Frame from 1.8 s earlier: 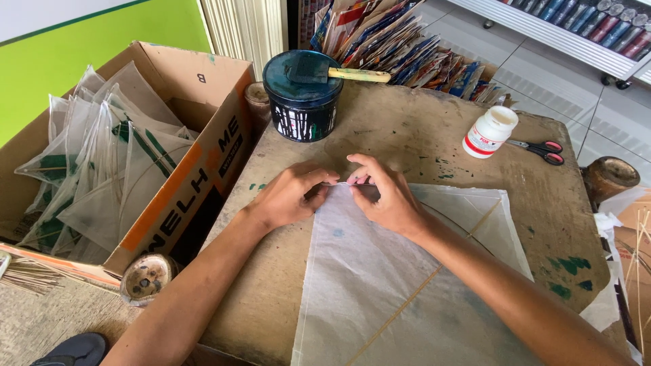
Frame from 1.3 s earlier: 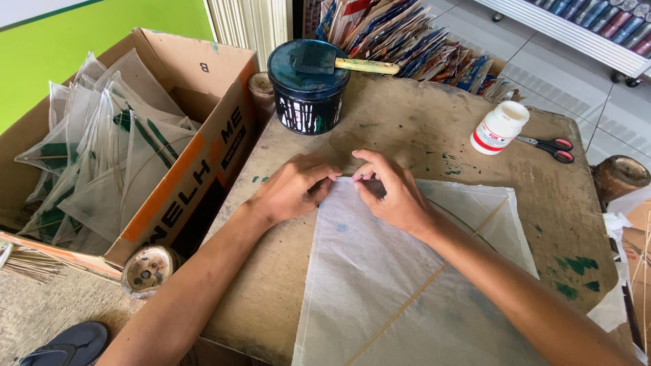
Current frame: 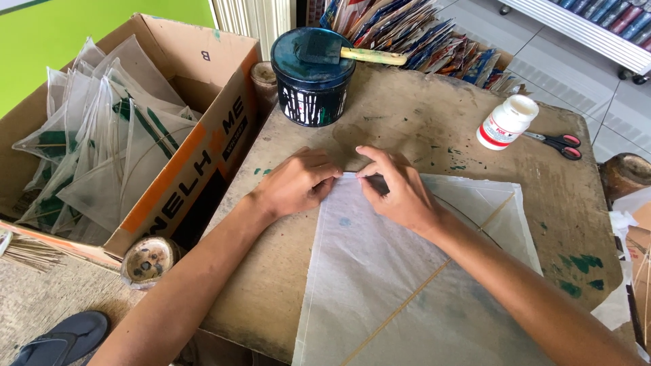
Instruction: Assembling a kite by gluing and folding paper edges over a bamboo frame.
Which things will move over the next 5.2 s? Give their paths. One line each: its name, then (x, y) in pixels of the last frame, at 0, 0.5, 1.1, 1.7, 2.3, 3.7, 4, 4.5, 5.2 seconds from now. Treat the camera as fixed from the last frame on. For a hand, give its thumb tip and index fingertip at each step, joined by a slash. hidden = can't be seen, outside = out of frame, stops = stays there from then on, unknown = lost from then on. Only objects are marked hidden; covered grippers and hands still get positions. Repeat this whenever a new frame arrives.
white paper kite with bamboo frame: (425, 285) (426, 289) (428, 284) (425, 282) (420, 283) (416, 285) (410, 285) (402, 282) (403, 283)
left hand: (331, 175)/(334, 180) (311, 184)/(332, 176) (352, 193)/(349, 176) (372, 185)/(369, 182) (373, 184)/(363, 186) (381, 198)/(386, 181) (402, 201)/(414, 189) (399, 206)/(428, 192) (454, 226)/(458, 225)
right hand: (366, 180)/(358, 151) (364, 186)/(357, 155) (389, 191)/(393, 134) (394, 186)/(390, 138) (393, 185)/(385, 154) (432, 209)/(427, 150) (467, 215)/(460, 155) (513, 210)/(497, 159) (518, 209)/(515, 164)

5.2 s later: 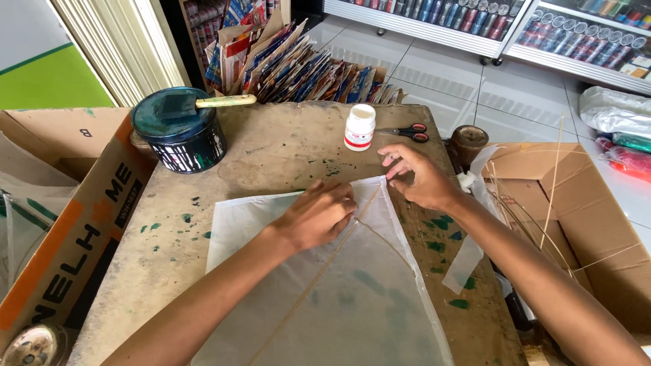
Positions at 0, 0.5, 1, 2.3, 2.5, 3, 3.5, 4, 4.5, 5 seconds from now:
white paper kite with bamboo frame: (318, 277) (320, 267) (338, 266) (315, 188) (88, 147) (189, 119) (221, 124) (254, 163) (267, 193) (274, 224)
left hand: (344, 214)/(349, 213) (378, 185)/(377, 178) (426, 152)/(390, 144) (341, 151)/(341, 129) (389, 134)/(388, 107) (407, 171)/(396, 159) (339, 245)/(374, 230) (337, 291)/(360, 258) (351, 323)/(368, 284) (346, 336)/(367, 293)
right hand: (395, 186)/(380, 151) (400, 179)/(404, 134) (406, 139)/(440, 75) (382, 131)/(383, 62) (386, 137)/(390, 96) (367, 204)/(375, 158) (369, 230)/(360, 174) (387, 264)/(372, 196) (392, 283)/(381, 212) (391, 290)/(392, 204)

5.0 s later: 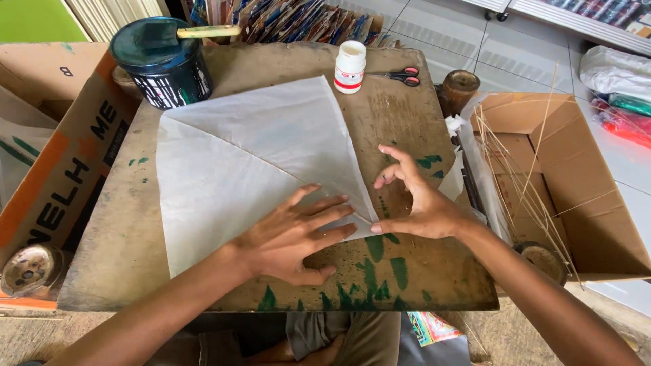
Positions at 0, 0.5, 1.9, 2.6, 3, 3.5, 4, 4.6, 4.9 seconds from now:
white paper kite with bamboo frame: (259, 163) (262, 174) (264, 180) (249, 180) (252, 175) (243, 169) (251, 167) (243, 173) (246, 171)
left hand: (328, 270)/(350, 231) (327, 282)/(339, 240) (296, 286)/(316, 248) (270, 300)/(291, 253) (237, 303)/(241, 250) (195, 302)/(207, 260) (184, 310)/(199, 266) (316, 248)/(323, 232) (328, 246)/(330, 234)
right hand: (374, 230)/(379, 149) (375, 240)/(362, 205) (366, 260)/(360, 212) (358, 256)/(356, 204) (280, 276)/(262, 231) (271, 273)/(249, 231) (235, 282)/(211, 241) (345, 248)/(347, 201) (361, 251)/(370, 198)

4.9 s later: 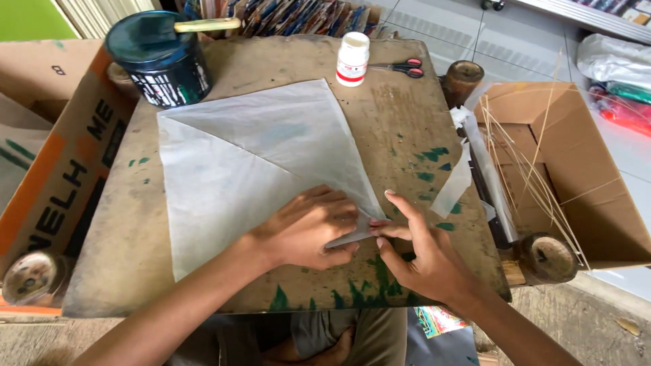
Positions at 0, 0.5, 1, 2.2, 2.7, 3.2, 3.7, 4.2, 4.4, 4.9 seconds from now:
white paper kite with bamboo frame: (262, 168) (269, 168) (272, 165) (315, 219) (290, 174) (303, 171) (321, 180) (319, 183) (320, 178) (304, 174)
left hand: (347, 242)/(348, 231) (359, 232)/(358, 221) (363, 214)/(382, 216) (380, 163)/(386, 176) (209, 109)/(211, 89) (138, 55)/(141, 31) (350, 114)/(354, 100) (364, 93)/(374, 97) stops
right hand: (381, 247)/(389, 194) (411, 236)/(414, 178) (409, 237)/(422, 180) unknown

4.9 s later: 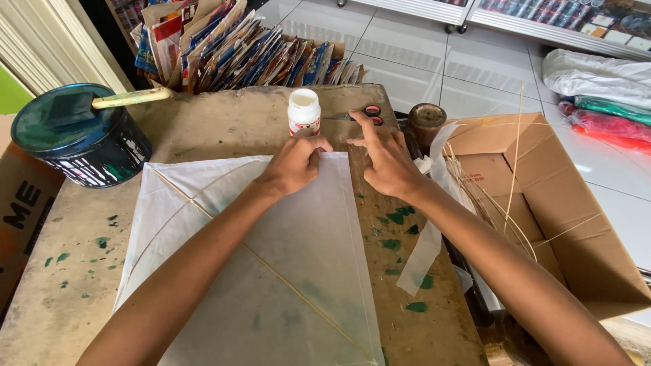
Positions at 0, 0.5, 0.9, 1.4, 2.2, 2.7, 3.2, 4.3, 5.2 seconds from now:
white paper kite with bamboo frame: (252, 259) (253, 255) (257, 248) (268, 247) stops
white glue jar with red label: (303, 113) (303, 113) (303, 113) (303, 113) (333, 124) (342, 139) (342, 144) (304, 117) (301, 118)
left hand: (315, 153)/(330, 156) (318, 151)/(329, 152) (319, 149)/(329, 150) (316, 148)/(321, 149) (334, 140)/(341, 105) (338, 152)/(354, 117) (334, 156)/(355, 124) (319, 143)/(311, 128) (328, 170)/(340, 161)
right hand: (375, 160)/(350, 110) (370, 154)/(354, 111) (372, 154)/(357, 112) (362, 157)/(353, 115) (347, 163)/(348, 131) (349, 170)/(355, 150) (350, 174)/(358, 159) (350, 177)/(355, 146) (343, 172)/(349, 147)

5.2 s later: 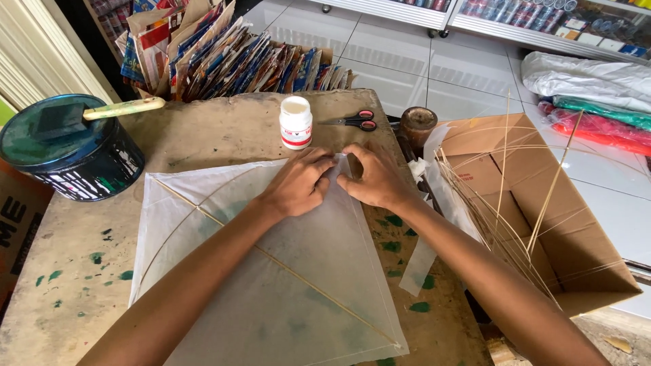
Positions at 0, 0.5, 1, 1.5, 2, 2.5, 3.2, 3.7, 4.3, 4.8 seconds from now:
right hand: (338, 177)/(343, 152) (340, 180)/(344, 157) (343, 180)/(344, 160) (339, 184)/(345, 165) (341, 191)/(345, 169) (342, 200)/(347, 179) (347, 219)/(350, 194) (353, 232)/(357, 207) (370, 217)/(356, 199) (379, 217)/(359, 198)

